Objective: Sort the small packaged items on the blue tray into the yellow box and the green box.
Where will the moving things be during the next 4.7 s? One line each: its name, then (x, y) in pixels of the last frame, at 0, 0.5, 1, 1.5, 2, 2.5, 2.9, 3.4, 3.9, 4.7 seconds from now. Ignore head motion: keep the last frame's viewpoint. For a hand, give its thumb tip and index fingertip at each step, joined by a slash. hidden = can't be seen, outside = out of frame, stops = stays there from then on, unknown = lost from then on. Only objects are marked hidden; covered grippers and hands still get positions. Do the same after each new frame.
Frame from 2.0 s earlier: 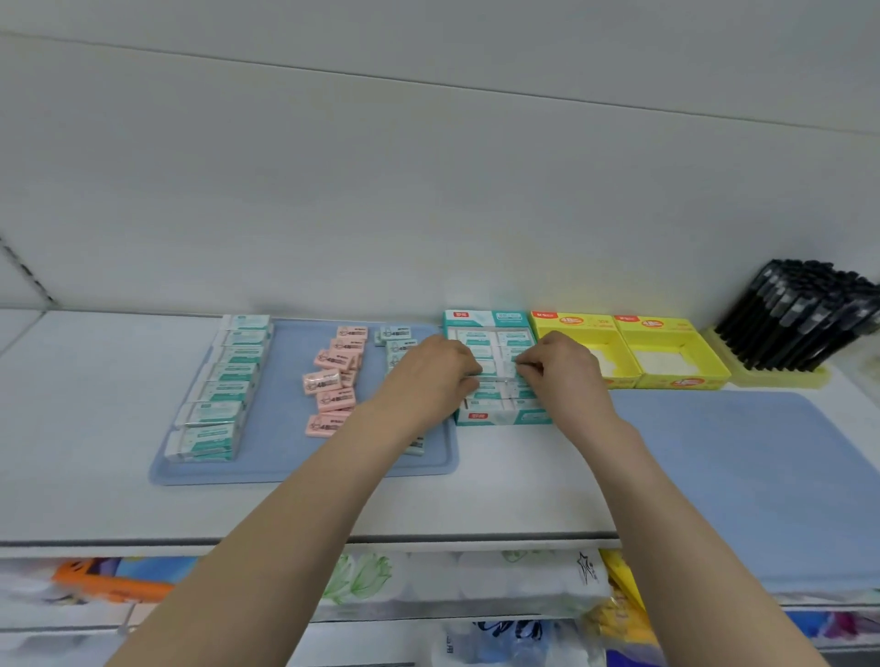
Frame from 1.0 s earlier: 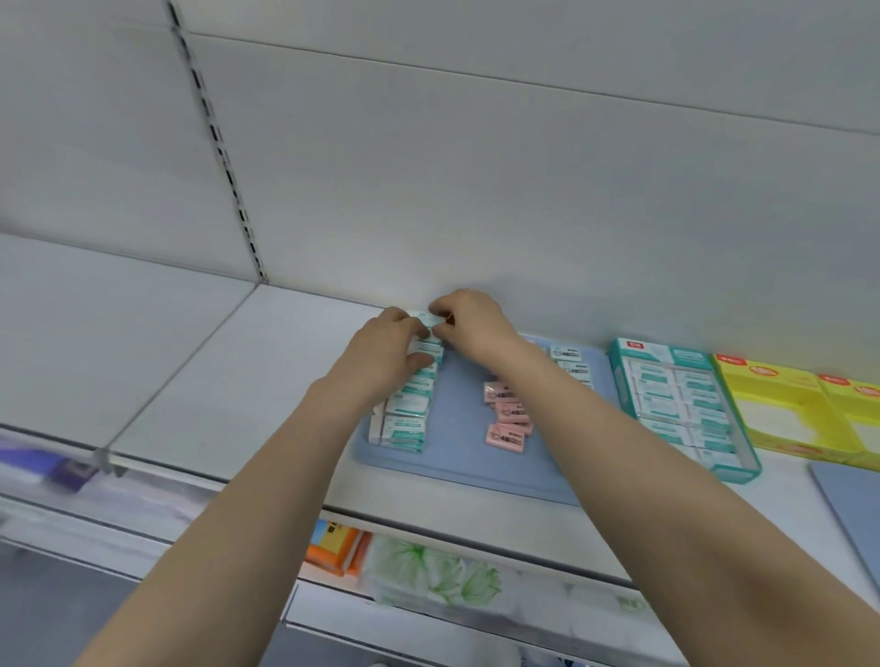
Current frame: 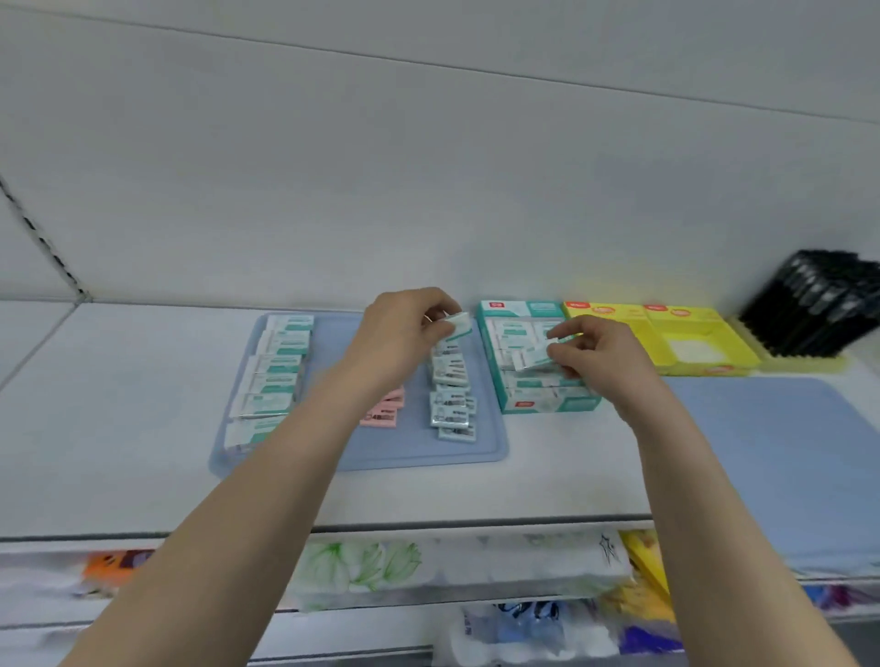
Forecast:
white and teal eraser: (452, 326) (492, 341) (528, 372) (514, 372) (518, 375) (518, 375) hidden hidden hidden hidden
white and teal eraser: (538, 358) (535, 356) (578, 371) (552, 372) (558, 374) (558, 374) (558, 374) hidden hidden hidden
white and teal eraser: hidden hidden hidden hidden (274, 348) (279, 362) (303, 349) (483, 341) (505, 345) (531, 387)
white and teal eraser: (290, 323) (290, 323) (290, 323) (290, 323) (290, 323) (288, 326) (386, 298) (539, 382) (557, 369) (572, 386)
left hand: (450, 324)/(457, 310) (483, 337)/(492, 321) (522, 375)/(524, 350) (510, 365)/(512, 359) (271, 374)/(274, 357) (281, 372)/(271, 345) (296, 349)/(296, 338) (473, 340)/(481, 333) (502, 345)/(508, 333) (532, 387)/(546, 374)
right hand: (551, 349)/(550, 341) (521, 357)/(524, 351) (583, 361)/(581, 356) (546, 370)/(545, 363) (334, 324)/(329, 318) (296, 337)/(301, 327) (395, 291)/(388, 287) (548, 376)/(546, 370) (548, 356)/(537, 350) (570, 382)/(562, 375)

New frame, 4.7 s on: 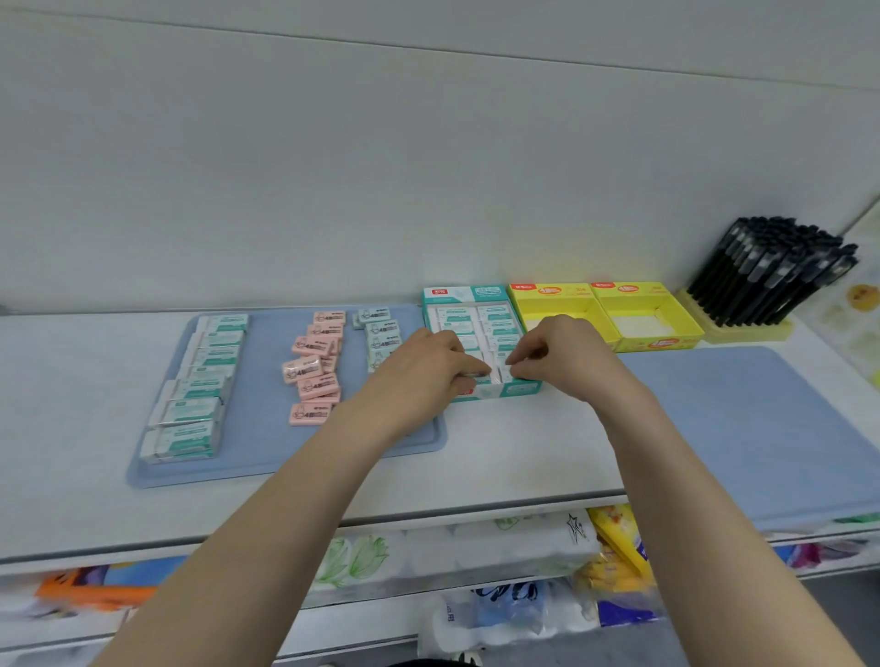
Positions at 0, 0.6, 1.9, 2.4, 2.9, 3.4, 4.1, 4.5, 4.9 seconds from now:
white and teal eraser: hidden hidden hidden hidden (229, 340) (224, 342) (295, 292) (397, 297) (459, 295)
white and teal eraser: hidden hidden (192, 322) (192, 322) (192, 322) (207, 325) (460, 307) (455, 302) (507, 290)
left hand: (474, 375)/(490, 361) (476, 374)/(481, 354) (207, 362)/(213, 349) (209, 357)/(203, 332) (216, 347)/(218, 329) (221, 348)/(210, 322) (294, 288)/(287, 279) (391, 292)/(400, 283) (455, 300)/(453, 281)
right hand: (515, 368)/(508, 361) (506, 370)/(499, 366) (234, 331)/(236, 318) (245, 327)/(237, 316) (256, 311)/(247, 302) (244, 324)/(240, 315) (487, 300)/(472, 296) (462, 298)/(458, 302) (518, 294)/(515, 286)

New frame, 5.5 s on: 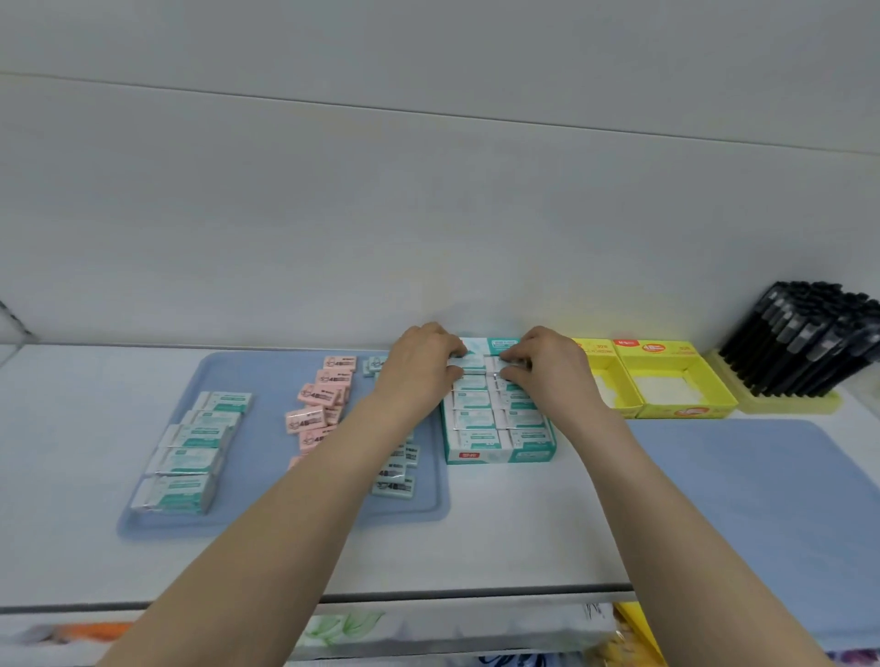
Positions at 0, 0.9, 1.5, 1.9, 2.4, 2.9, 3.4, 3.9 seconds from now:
white and teal eraser: (510, 364) (492, 370) hidden hidden hidden hidden hidden hidden
white and teal eraser: (212, 419) (195, 436) (310, 375) (398, 368) (443, 372) (469, 385) (461, 385) (449, 388)
white and teal eraser: (224, 402) (219, 405) (401, 338) (483, 378) (483, 373) (511, 388) (509, 382) (489, 389)
left hand: (461, 359)/(464, 343) (204, 432)/(207, 416) (312, 371)/(320, 358) (391, 365)/(407, 353) (433, 366)/(445, 352) (457, 389)/(463, 367) (445, 395)/(450, 384) (186, 448)/(195, 434)
right hand: (503, 362)/(503, 348) (247, 402)/(265, 398) (425, 333)/(415, 326) (479, 377)/(479, 376) (478, 357)/(477, 360) (524, 380)/(521, 373) (517, 379)/(510, 369) (275, 402)/(264, 389)

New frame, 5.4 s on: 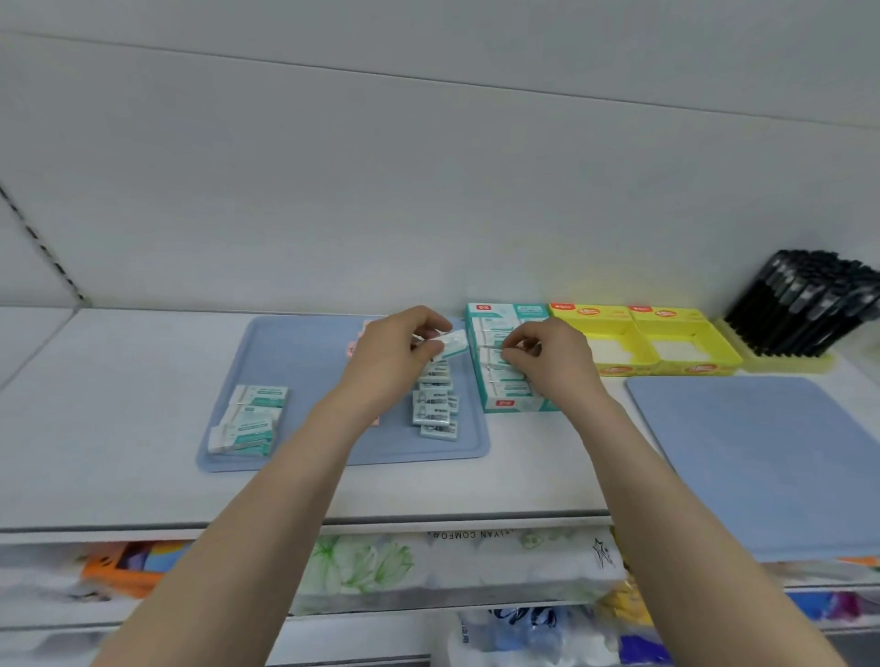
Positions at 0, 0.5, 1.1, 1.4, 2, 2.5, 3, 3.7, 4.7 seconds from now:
white and teal eraser: (445, 345) (510, 354) (508, 354) (505, 350) (490, 357) (490, 357) (490, 357) hidden hidden
white and teal eraser: (506, 353) (566, 351) (545, 357) (543, 348) (535, 354) (527, 359) (527, 359) hidden hidden
white and teal eraser: (247, 430) (247, 430) (247, 430) (247, 430) (247, 430) (243, 435) (266, 389) (447, 336) (509, 368)
white and teal eraser: (260, 396) (260, 396) (260, 396) (260, 396) (260, 396) (260, 396) (314, 343) (509, 373) (549, 370)
left hand: (436, 340)/(449, 327) (514, 363)/(512, 335) (507, 353)/(503, 337) (497, 352)/(501, 336) (454, 348)/(464, 330) (251, 444)/(242, 420) (267, 398)/(269, 378) (448, 345)/(451, 325) (510, 370)/(510, 342)
right hand: (506, 350)/(504, 347) (579, 339)/(576, 335) (555, 359)/(537, 339) (554, 355)/(540, 338) (517, 338)/(509, 323) (287, 367)/(293, 372) (321, 341)/(311, 332) (501, 367)/(505, 365) (534, 374)/(537, 360)

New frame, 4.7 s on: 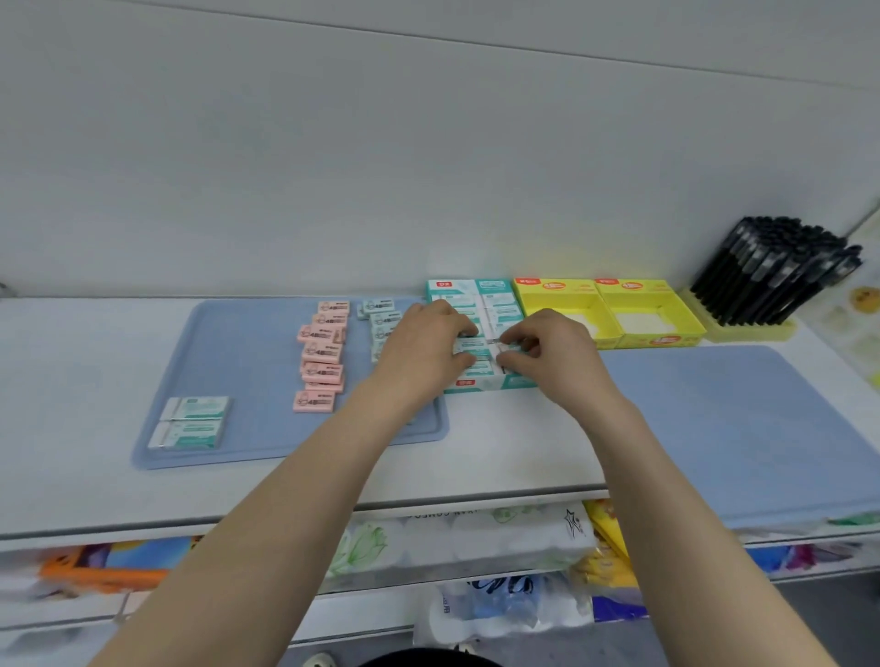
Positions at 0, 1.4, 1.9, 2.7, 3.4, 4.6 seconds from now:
green display box: (478, 333) (478, 333) (478, 333) (478, 333) (478, 333) (567, 335)
yellow display box: (567, 308) (567, 308) (567, 308) (567, 308) (567, 308) (586, 273)
white and teal eraser: (470, 347) (454, 361) hidden hidden hidden hidden
white and teal eraser: (512, 348) (492, 356) hidden hidden hidden hidden
white and teal eraser: (186, 435) (174, 440) (309, 345) (479, 333) (487, 362) hidden
white and teal eraser: (195, 408) (220, 375) (479, 338) (517, 331) (526, 361) (599, 357)
left hand: (474, 349)/(474, 320) (203, 439)/(199, 408) (322, 346)/(315, 332) (505, 345)/(492, 315) (484, 370)/(503, 343) (554, 382)/(558, 345)
right hand: (498, 352)/(502, 337) (230, 376)/(231, 360) (500, 328)/(478, 323) (520, 332)/(518, 323) (520, 357)/(522, 349) (613, 300)/(619, 297)

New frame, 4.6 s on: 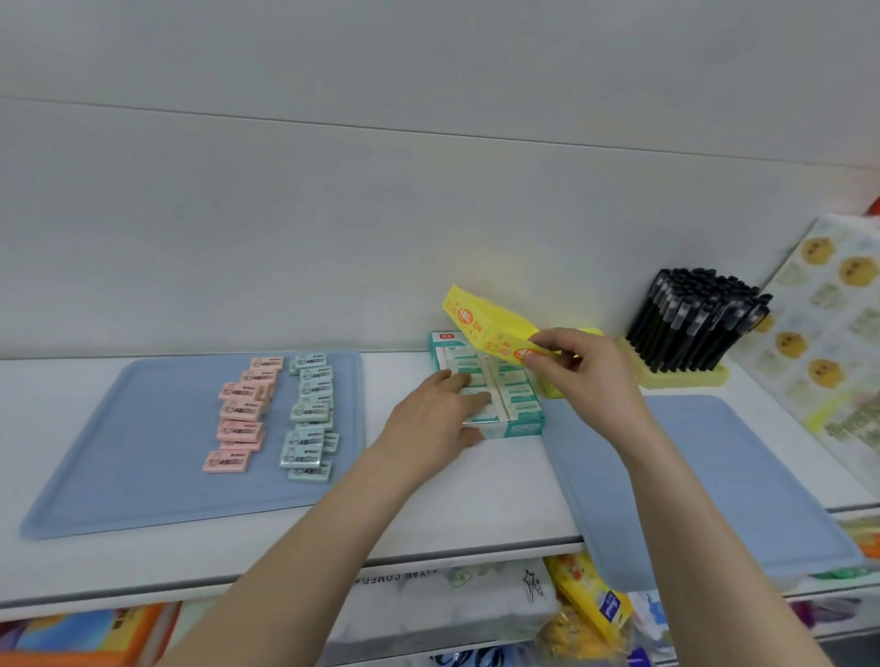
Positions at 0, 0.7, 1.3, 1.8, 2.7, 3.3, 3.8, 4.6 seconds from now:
yellow display box: (498, 327) (376, 356) (378, 373) stops
small pink eraser: (267, 363) (267, 363) (267, 363) (267, 363) (260, 381) (275, 353) (270, 375) hidden
small pale green eraser: (311, 360) (311, 360) (311, 360) (311, 360) (311, 360) (329, 322) (388, 335) (366, 352)
left hand: (479, 435)/(486, 397) (337, 455)/(323, 428) (336, 429)/(345, 410) (201, 385)/(215, 371) (230, 363)/(246, 359) (252, 339)/(271, 326) (249, 361)/(275, 349) (274, 357)/(278, 346)
right hand: (523, 353)/(526, 350) (399, 381)/(399, 371) (393, 403)/(393, 398) (288, 344)/(282, 332) (325, 347)/(301, 338) (341, 322)/(332, 310) (401, 333)/(385, 329) (377, 358)/(374, 347)

